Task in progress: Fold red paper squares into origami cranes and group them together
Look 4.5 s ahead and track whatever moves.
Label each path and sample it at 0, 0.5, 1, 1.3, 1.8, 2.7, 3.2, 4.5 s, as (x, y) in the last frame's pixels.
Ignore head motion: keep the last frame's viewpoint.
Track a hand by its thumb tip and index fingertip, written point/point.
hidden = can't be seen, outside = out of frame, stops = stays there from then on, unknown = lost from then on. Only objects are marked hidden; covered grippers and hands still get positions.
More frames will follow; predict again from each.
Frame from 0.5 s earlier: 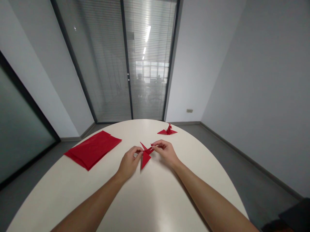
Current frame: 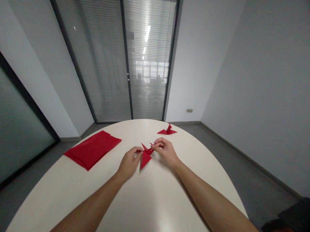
right hand: (152, 146)/(154, 144) (151, 148)/(151, 144) (151, 147)/(152, 144) (152, 146)/(153, 144) (151, 148)/(153, 144) (152, 147)/(152, 147) (151, 149)/(152, 148) (151, 151)/(152, 152)

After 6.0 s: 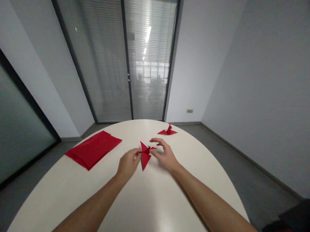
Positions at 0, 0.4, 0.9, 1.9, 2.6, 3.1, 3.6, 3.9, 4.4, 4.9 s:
red origami crane: (146, 153) (144, 150) (145, 151) (153, 141) (172, 134) (172, 137) stops
left hand: (140, 154)/(143, 152) (141, 150)/(141, 149) (143, 154)/(143, 151) (143, 151)/(143, 153) (143, 151)/(143, 154) (143, 151)/(144, 154) (143, 151)/(143, 155) (142, 151)/(143, 154) (113, 148)/(110, 140) (108, 148)/(105, 143)
right hand: (151, 150)/(151, 141) (147, 157)/(148, 144) (146, 155)/(147, 146) (155, 145)/(157, 141) (172, 141)/(169, 137) (169, 145)/(170, 141) (171, 145)/(173, 145) (171, 145)/(174, 143) (166, 146)/(167, 147) (166, 147)/(167, 149)

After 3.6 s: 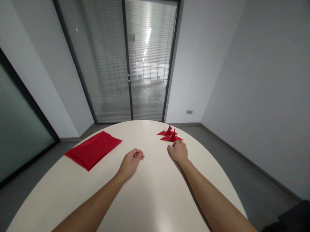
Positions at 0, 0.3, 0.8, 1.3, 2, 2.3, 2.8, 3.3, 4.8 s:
red paper square: (94, 150) (94, 150) (92, 149) (89, 150) (95, 147) (131, 150) (147, 162) (145, 166) (141, 160)
left hand: (143, 152)/(143, 156) (142, 152)/(143, 155) (112, 149)/(110, 141) (107, 149)/(105, 144) (107, 145)/(108, 136) (135, 160)/(142, 152) (160, 181)/(167, 180) (142, 163)/(142, 152) (138, 159)/(138, 150)
right hand: (170, 146)/(173, 146) (170, 145)/(173, 144) (166, 147)/(167, 148) (166, 148)/(167, 150) (166, 148)/(167, 150) (167, 146)/(167, 148) (149, 152)/(147, 147) (146, 158)/(148, 149) (140, 169)/(143, 152)

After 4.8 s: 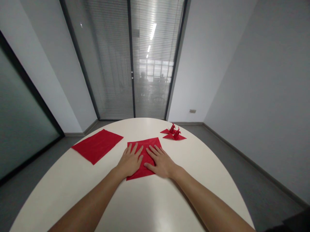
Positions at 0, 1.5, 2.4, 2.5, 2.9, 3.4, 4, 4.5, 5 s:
red paper square: (145, 157) (143, 150) (142, 150) (143, 150) (144, 147) (144, 146) (147, 150) (145, 152) (146, 152)
left hand: (141, 156)/(141, 147) (141, 154)/(139, 147) (146, 158)/(145, 151) (145, 158)/(145, 152) (144, 157)/(146, 155) (143, 159)/(144, 151) (135, 149)/(135, 145) (130, 144)/(129, 142) (145, 158)/(145, 149)
right hand: (144, 165)/(147, 149) (148, 170)/(146, 151) (151, 162)/(147, 154) (152, 160)/(149, 155) (153, 159)/(150, 154) (156, 150)/(155, 151) (160, 146)/(160, 141) (160, 146)/(161, 137) (160, 147)/(161, 137)

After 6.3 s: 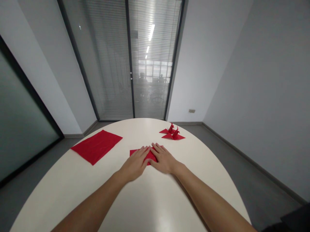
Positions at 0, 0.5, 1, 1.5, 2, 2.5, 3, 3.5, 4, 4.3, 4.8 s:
red paper square: (147, 156) (147, 155) (145, 153) (144, 152) (144, 150) (144, 148) (147, 146) (148, 147) (148, 149) stops
left hand: (147, 158)/(150, 149) (145, 158)/(145, 149) (146, 156)/(148, 152) (145, 156)/(145, 149) (146, 156)/(146, 153) (141, 155)/(143, 154) (140, 152)/(142, 154) (140, 151)/(139, 143) (140, 153)/(142, 143) (143, 154)/(147, 148) (145, 156)/(145, 149)
right hand: (147, 160)/(149, 147) (153, 152)/(151, 145) (151, 154)/(152, 146) (149, 161)/(150, 146) (149, 157)/(151, 148) (157, 153)/(154, 152) (155, 151)/(153, 150) (155, 150)/(154, 147) (155, 150)/(154, 140) (150, 154)/(146, 145) (148, 158)/(150, 145)

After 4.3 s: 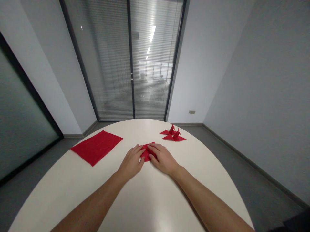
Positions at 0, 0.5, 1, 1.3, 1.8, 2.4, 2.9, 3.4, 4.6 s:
left hand: (143, 156)/(147, 150) (145, 158)/(145, 150) (143, 157)/(149, 152) (145, 158)/(149, 156) (143, 157)/(145, 156) (143, 159)/(146, 150) (145, 160)/(145, 149) (146, 159)/(147, 150) (142, 156)/(145, 155)
right hand: (151, 155)/(146, 147) (148, 160)/(150, 147) (150, 166)/(148, 150) (149, 161)/(150, 147) (149, 160)/(145, 154) (151, 158)/(151, 147) (152, 156)/(150, 148) (153, 154)/(149, 150) (148, 160)/(147, 154)

